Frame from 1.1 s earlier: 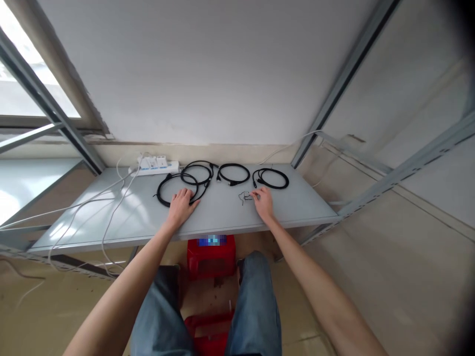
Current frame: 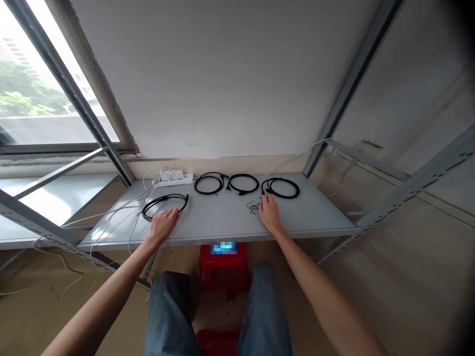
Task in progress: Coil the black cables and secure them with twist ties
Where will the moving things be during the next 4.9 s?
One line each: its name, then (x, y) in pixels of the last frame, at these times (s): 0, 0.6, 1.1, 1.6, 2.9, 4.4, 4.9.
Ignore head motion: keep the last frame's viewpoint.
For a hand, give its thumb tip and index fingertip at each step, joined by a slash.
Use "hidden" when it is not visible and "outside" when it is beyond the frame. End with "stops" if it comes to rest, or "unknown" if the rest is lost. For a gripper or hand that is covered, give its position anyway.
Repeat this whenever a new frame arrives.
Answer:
coiled black cable: (165, 207) (171, 204) (193, 205) (199, 202) (189, 207) stops
left hand: (182, 212)/(176, 218) (187, 200)/(184, 206) (197, 190)/(197, 192) (204, 218)/(207, 216) (205, 213)/(205, 213) stops
right hand: (263, 203)/(259, 199) (263, 203)/(260, 199) (264, 203)/(260, 199) (253, 207)/(244, 199) (207, 211)/(207, 210) (210, 210)/(210, 212) (211, 210)/(210, 212)

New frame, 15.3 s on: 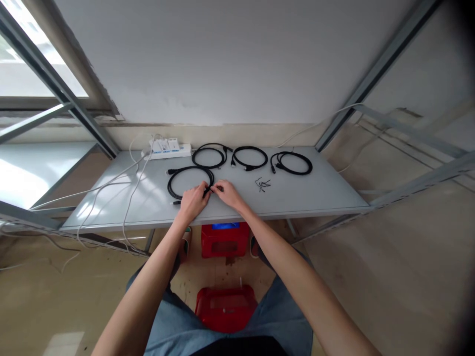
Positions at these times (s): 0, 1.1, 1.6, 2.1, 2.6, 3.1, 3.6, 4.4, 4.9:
black twist tie: (210, 189) (210, 191) (211, 189) (209, 186) (211, 186) (215, 186) (229, 175) (270, 185) (268, 188)
left hand: (209, 191)/(207, 188) (208, 192)/(207, 188) (209, 192)/(207, 188) (209, 192)/(207, 189) (210, 191)/(207, 189) (210, 189)/(207, 192) (209, 189)/(205, 193) (209, 190)/(205, 194) (210, 196)/(204, 199)
right hand: (211, 188)/(212, 193) (210, 193)/(211, 192) (213, 191)/(212, 192) (213, 191)/(208, 192) (216, 188)/(211, 190) (221, 183)/(218, 185) (228, 179)/(225, 181) (275, 185)/(272, 188) (283, 183)/(276, 180)

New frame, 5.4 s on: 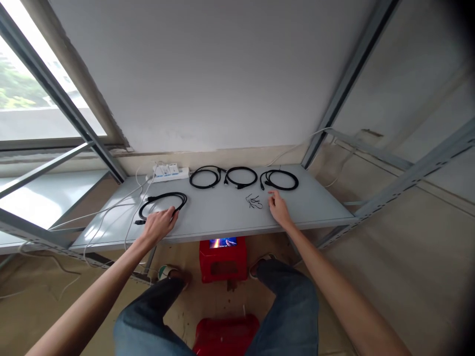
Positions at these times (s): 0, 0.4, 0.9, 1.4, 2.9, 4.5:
coiled black cable: (206, 177) (206, 177) (204, 178) (204, 184) (202, 191) (202, 191)
left hand: (177, 212)/(173, 215) (193, 205)/(191, 192) (199, 202)/(198, 190) (195, 206)/(195, 184) (205, 208)/(211, 203) (210, 205)/(212, 203)
right hand: (269, 198)/(267, 194) (272, 197)/(268, 193) (205, 191)/(203, 186) (211, 193)/(207, 194) (217, 197)/(217, 204) unknown

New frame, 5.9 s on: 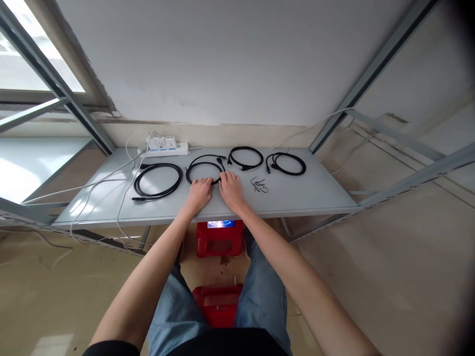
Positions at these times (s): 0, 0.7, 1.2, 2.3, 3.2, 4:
right hand: (221, 181)/(218, 179) (220, 181)/(220, 185) (221, 183)/(220, 185) (220, 182)/(220, 183) (212, 184)/(217, 181) (211, 186)/(217, 181)

